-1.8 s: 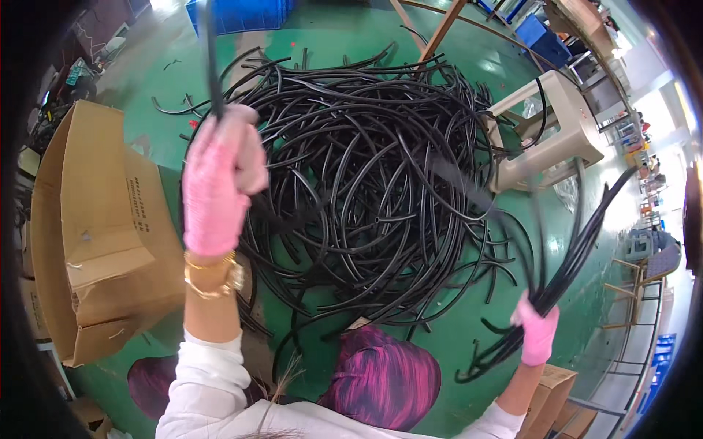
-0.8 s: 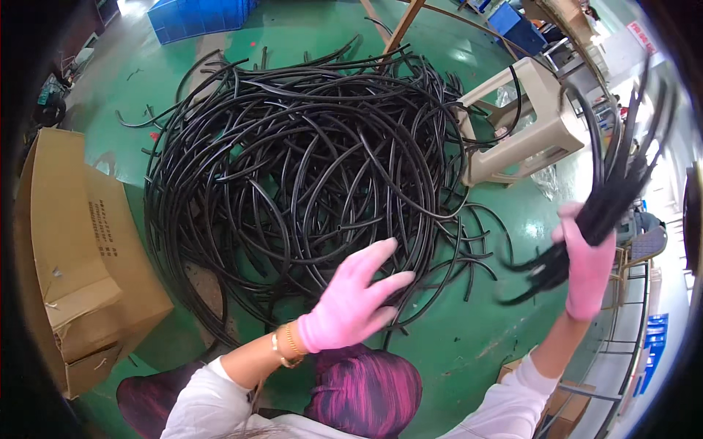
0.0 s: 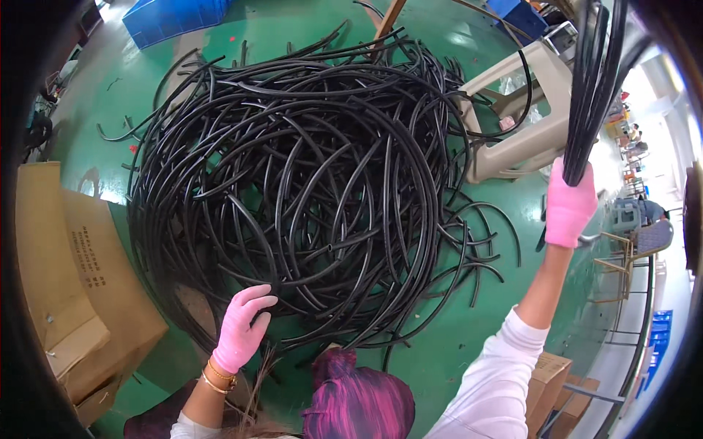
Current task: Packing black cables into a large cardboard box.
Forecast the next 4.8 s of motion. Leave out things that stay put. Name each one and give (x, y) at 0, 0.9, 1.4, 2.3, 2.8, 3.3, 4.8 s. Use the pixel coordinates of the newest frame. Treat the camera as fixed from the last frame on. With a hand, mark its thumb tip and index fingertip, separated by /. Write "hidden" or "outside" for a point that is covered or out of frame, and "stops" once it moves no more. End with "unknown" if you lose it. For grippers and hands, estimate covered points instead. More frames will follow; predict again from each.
bundle of black cables: (577, 156) (485, 215) (327, 236) (143, 248) hidden hidden hidden
left hand: (265, 317)/(273, 302) (280, 329)/(288, 312) (282, 242)/(315, 224) (124, 215)/(123, 167) unknown
right hand: (560, 158)/(569, 163) (465, 231)/(470, 216) (306, 309)/(328, 231) (129, 326)/(134, 259) unknown

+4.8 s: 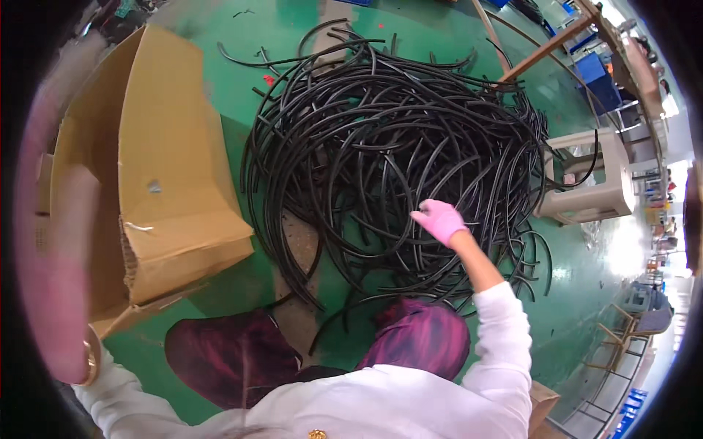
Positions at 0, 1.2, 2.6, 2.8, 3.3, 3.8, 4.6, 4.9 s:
bundle of black cables: hidden (452, 260) (538, 201) (499, 212) (523, 208) (555, 260) (542, 252) (518, 253)
left hand: (137, 190)/(145, 85) (376, 266)/(377, 251) (387, 256)/(388, 238) (382, 258)/(383, 240) (435, 227)/(435, 214) (491, 129)/(493, 118) (488, 154)/(486, 149) (489, 257)/(486, 253)
right hand: (410, 213)/(423, 207) (468, 268)/(468, 263) (528, 211)/(529, 215) (492, 221)/(500, 218) (517, 217)/(520, 216) (542, 251)/(546, 249) (533, 243)/(536, 240) (536, 243)/(535, 235)

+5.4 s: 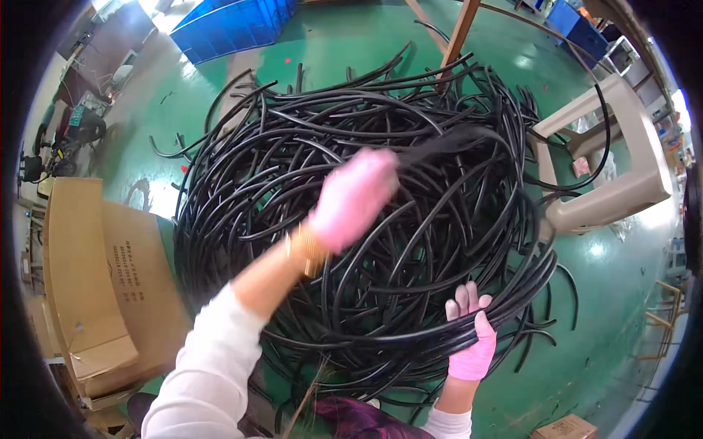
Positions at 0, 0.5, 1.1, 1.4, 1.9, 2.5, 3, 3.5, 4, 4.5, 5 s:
bundle of black cables: (467, 327) (451, 342) (475, 361) (464, 359) (426, 342) (470, 384) (312, 435) hidden hidden (86, 304) (108, 326)
large cardboard box: (104, 285) (104, 285) (104, 285) (104, 285) (104, 285) (104, 285) (104, 285) (104, 285) (104, 285) (100, 276) (107, 300)
left hand: (383, 184)/(384, 173) (305, 187)/(305, 173) (330, 162)/(340, 154) (335, 149)/(332, 135) (502, 321)/(511, 258) (211, 252)/(198, 243) (257, 369)/(245, 271) unknown
right hand: (479, 315)/(484, 299) (483, 325)/(481, 297) (513, 347)/(514, 322) (488, 344)/(487, 322) (450, 339)/(449, 300) (491, 388)/(513, 330) (332, 392)/(353, 330) (115, 423)/(98, 384) unknown

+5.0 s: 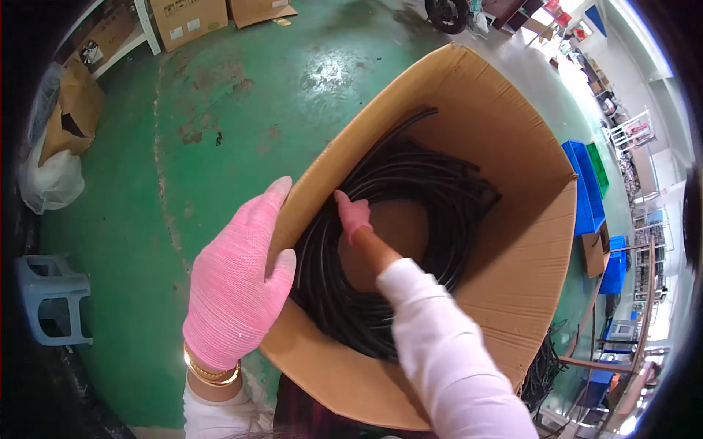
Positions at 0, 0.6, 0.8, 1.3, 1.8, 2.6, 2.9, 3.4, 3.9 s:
bundle of black cables: (341, 203) (310, 252) (323, 253) (506, 295) hidden hidden hidden hidden hidden
bundle of black cables: hidden hidden hidden hidden hidden (534, 390) outside (472, 414) (484, 393)
large cardboard box: (417, 236) (396, 264) (408, 257) (405, 215) (394, 196) stops
left hand: (278, 257)/(283, 184) (266, 252)/(270, 180) (279, 251)/(284, 179) (466, 410)/(484, 376) outside (486, 376)/(481, 378) (486, 376)/(482, 374) (462, 399)/(463, 389) (488, 397)/(486, 394)
right hand: (336, 197)/(360, 197) (308, 270)/(315, 222) (301, 293)/(303, 256) (562, 204)/(564, 183) (606, 381)/(605, 382) (528, 394)/(526, 392) outside (465, 415)/(470, 416) (484, 425)/(488, 421)

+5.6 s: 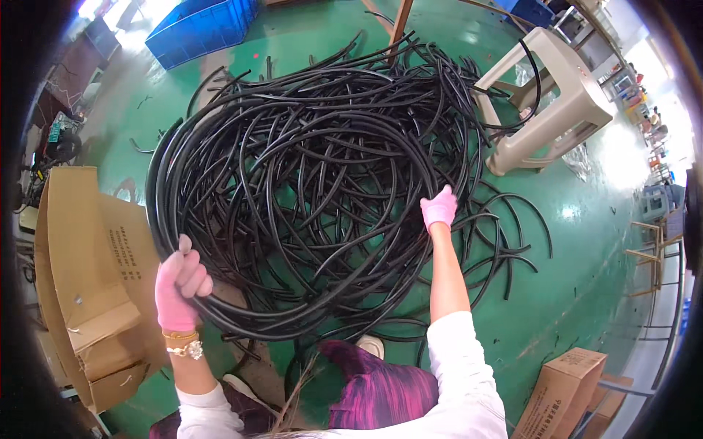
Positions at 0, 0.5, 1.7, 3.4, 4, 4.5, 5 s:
bundle of black cables: (181, 269) (164, 261) hidden hidden hidden hidden hidden
black cable: hidden hidden hidden (72, 315) hidden (42, 312) (109, 319)
large cardboard box: (97, 280) (97, 280) (97, 280) (107, 311) (95, 298) stops
left hand: (180, 251)/(187, 248) (179, 256)/(183, 216) unknown
right hand: (421, 198)/(429, 192) (407, 135)/(379, 111) unknown

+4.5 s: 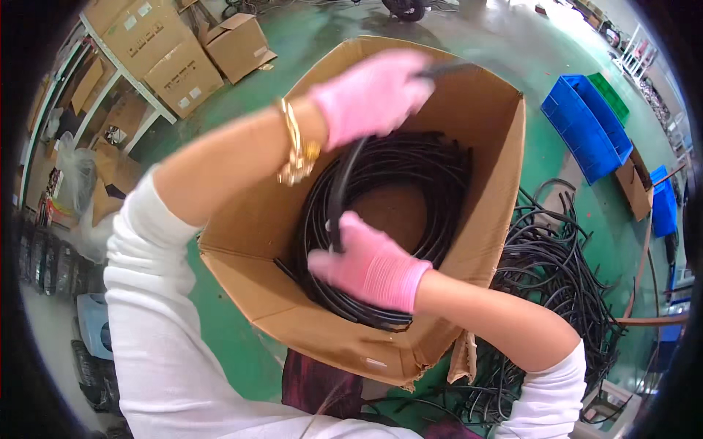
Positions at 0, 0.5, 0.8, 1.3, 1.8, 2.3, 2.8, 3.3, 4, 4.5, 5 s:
black cable: (357, 148) (323, 188) hidden hidden hidden hidden hidden hidden hidden hidden hidden
bundle of black cables: hidden hidden hidden hidden outside (525, 324) (574, 406) (552, 387) hidden (318, 198) (308, 221)
large cardboard box: (368, 214) (368, 214) (368, 214) (368, 214) (368, 214) (368, 214) (368, 214) (368, 214) (368, 214) (382, 200) (376, 210)
left hand: (424, 92)/(428, 89) (334, 193)/(330, 163) (342, 200)/(339, 168) (611, 342)/(658, 311) (511, 379)/(518, 362) (517, 331)/(516, 324) (515, 308)/(512, 300) (579, 367)/(581, 355) (265, 287)/(210, 207) (238, 231)/(230, 197) (229, 235)/(225, 199)
right hand: (324, 260)/(339, 247) (484, 369)/(496, 326) (535, 395)/(539, 377) (495, 407)/(502, 400) (575, 429)/(573, 430) (531, 319)/(531, 322) (579, 400)/(578, 396) (551, 386)/(552, 365) unknown

